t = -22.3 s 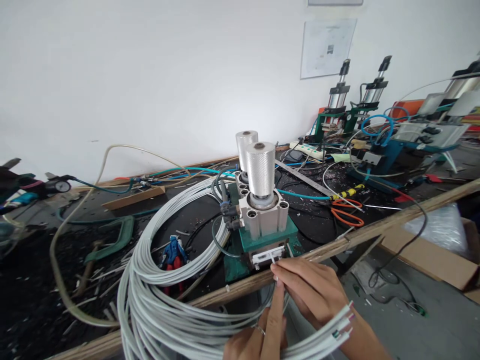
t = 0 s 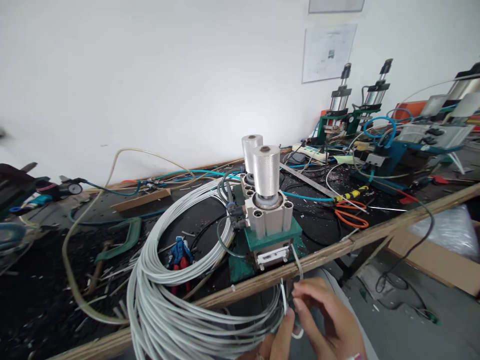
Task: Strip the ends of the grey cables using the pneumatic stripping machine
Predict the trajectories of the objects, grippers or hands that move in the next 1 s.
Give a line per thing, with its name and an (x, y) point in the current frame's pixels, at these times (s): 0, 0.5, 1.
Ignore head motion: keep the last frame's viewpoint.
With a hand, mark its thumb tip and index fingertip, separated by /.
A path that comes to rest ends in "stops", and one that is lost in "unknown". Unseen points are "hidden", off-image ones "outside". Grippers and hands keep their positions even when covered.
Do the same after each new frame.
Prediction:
right hand: (298, 300)/(292, 289) (293, 301)/(277, 279) (291, 281)/(273, 268)

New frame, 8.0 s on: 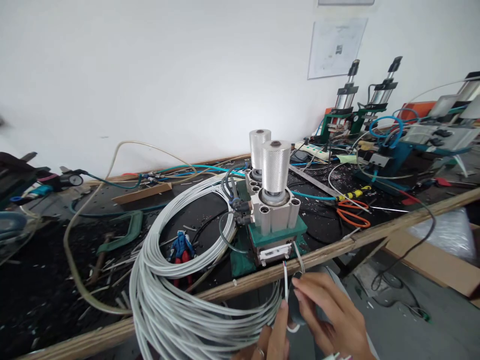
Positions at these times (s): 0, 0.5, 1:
right hand: (303, 298)/(292, 285) (296, 280)/(281, 271) (295, 274)/(279, 265)

